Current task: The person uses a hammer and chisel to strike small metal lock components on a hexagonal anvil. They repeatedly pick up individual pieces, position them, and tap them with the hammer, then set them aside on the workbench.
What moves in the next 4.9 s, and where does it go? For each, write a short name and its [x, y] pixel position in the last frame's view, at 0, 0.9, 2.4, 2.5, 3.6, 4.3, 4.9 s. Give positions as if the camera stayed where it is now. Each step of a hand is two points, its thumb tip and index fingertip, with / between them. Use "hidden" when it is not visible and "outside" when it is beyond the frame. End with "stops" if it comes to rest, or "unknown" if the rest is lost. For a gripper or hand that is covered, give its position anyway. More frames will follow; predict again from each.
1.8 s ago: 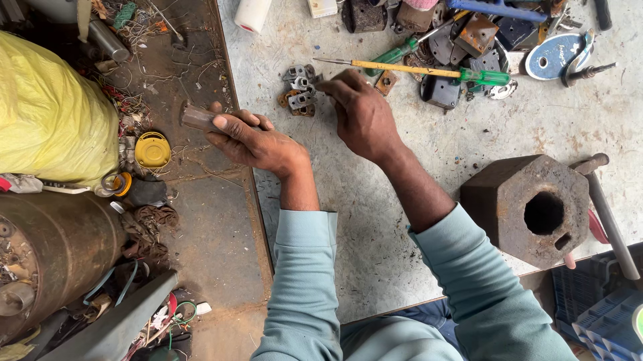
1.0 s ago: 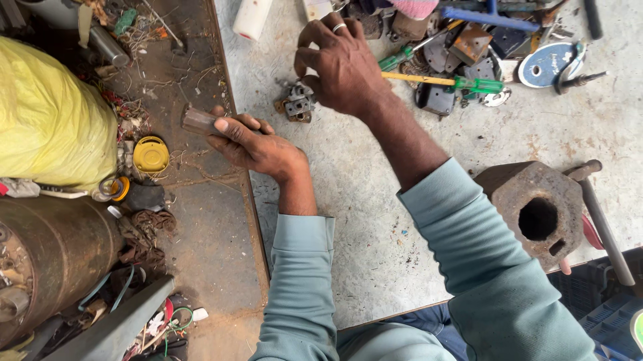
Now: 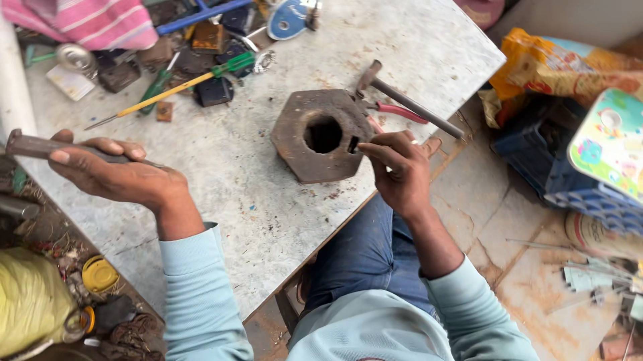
steel chisel: [85, 153] [168, 68] [343, 88] [337, 85] [336, 84] [340, 85] [347, 92]
claw hammer: [407, 100] [407, 100] [407, 100] [407, 100] [407, 100] [407, 100] [399, 76]
left hand: [51, 159]/[63, 133] [135, 72]/[175, 46] [349, 96]/[353, 81] [343, 95]/[347, 80] [337, 92]/[341, 79] [349, 99]/[346, 83] [358, 108]/[356, 95]
right hand: [367, 152]/[359, 145] [356, 148]/[355, 137] [399, 162]/[404, 152] [399, 163]/[403, 154] [406, 170]/[411, 160] [414, 143]/[418, 131] [420, 101]/[424, 95]

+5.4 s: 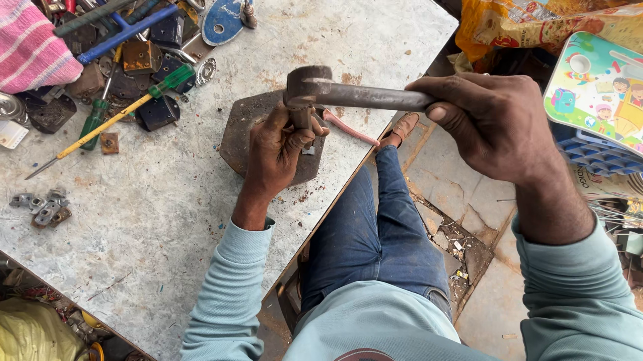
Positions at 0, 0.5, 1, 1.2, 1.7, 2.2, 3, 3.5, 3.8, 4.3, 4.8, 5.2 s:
steel chisel: [301, 118] [302, 118] [303, 118] [303, 118] [275, 106] [259, 105] [179, 156] [214, 162] [214, 165] [217, 165] [206, 167] [201, 184]
claw hammer: [367, 96] [375, 85] [379, 81] [372, 99] [378, 70] [358, 74] [378, 70] stops
left hand: [313, 135]/[315, 119] [314, 134]/[315, 124] [313, 134]/[318, 121] [314, 133]/[317, 122] [283, 120]/[286, 95] [262, 118]/[266, 94] [189, 146]/[185, 148] [222, 155]/[204, 148] [220, 154]/[204, 151] [224, 165]/[200, 152] [216, 166]/[194, 152] [167, 171]/[141, 167]
right hand: [433, 107]/[426, 80] [429, 114]/[422, 86] [433, 116]/[422, 90] [435, 119]/[426, 95] [403, 94]/[408, 81] [374, 91]/[377, 78] [338, 152]/[338, 144] [357, 125]/[361, 111] [355, 127]/[359, 112] [357, 126]/[368, 114] [347, 121]/[356, 106] [343, 125]/[352, 108]

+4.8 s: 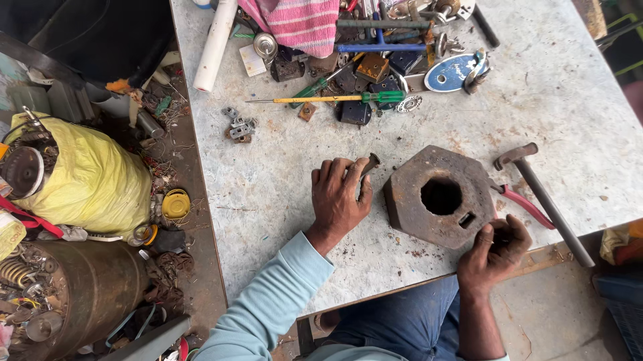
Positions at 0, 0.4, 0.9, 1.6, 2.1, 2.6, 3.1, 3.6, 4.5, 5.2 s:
steel chisel: [360, 173] [346, 181] stops
racket with white handle: [217, 42] [217, 42] [217, 42] [217, 42] [224, 11] [213, 3] [221, 5] [228, 9] [221, 30] [221, 30]
round shiny metal lock: [265, 45] [265, 45] [265, 45] [281, 65] [272, 63] stops
rusty round metal disc: hidden hidden hidden hidden hidden [231, 40] [231, 40] [231, 40] [234, 75] [232, 91]
left hand: [367, 178]/[365, 158] [339, 156]/[326, 141] [286, 92]/[255, 26] [269, 82]/[271, 63] [215, 73]/[193, 54] [201, 54]/[184, 34] [222, 53]/[193, 10] [211, 7]/[207, 13] [221, 79]/[228, 65] [222, 59]/[220, 64]
right hand: [488, 226]/[507, 220] [481, 225]/[502, 218] [479, 228]/[498, 218] [478, 230]/[493, 220] [478, 228]/[491, 220] [478, 226]/[491, 219] [477, 230]/[491, 221] [478, 228]/[490, 220] [476, 224]/[487, 219] [476, 229]/[484, 217]

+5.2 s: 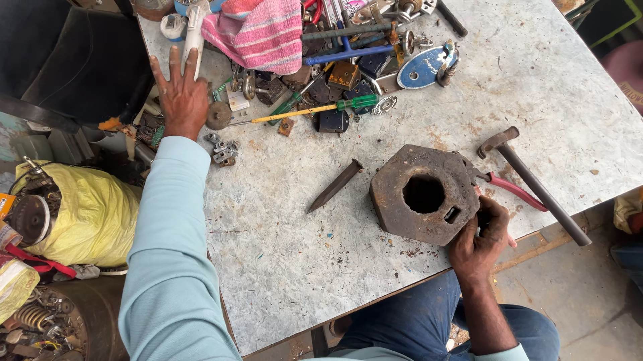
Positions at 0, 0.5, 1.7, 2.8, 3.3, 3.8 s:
rusty round metal disc: [218, 115] hidden [221, 105] [214, 150] hidden hidden
bunch of small metal lock parts: [223, 150] [223, 150] [223, 150] [223, 150] [230, 144] [225, 108]
left hand: [204, 86]/[203, 91] [226, 123]/[238, 102] [220, 119]/[209, 99] [198, 141]/[204, 136] [241, 143]/[216, 121] [234, 110]/[220, 98]

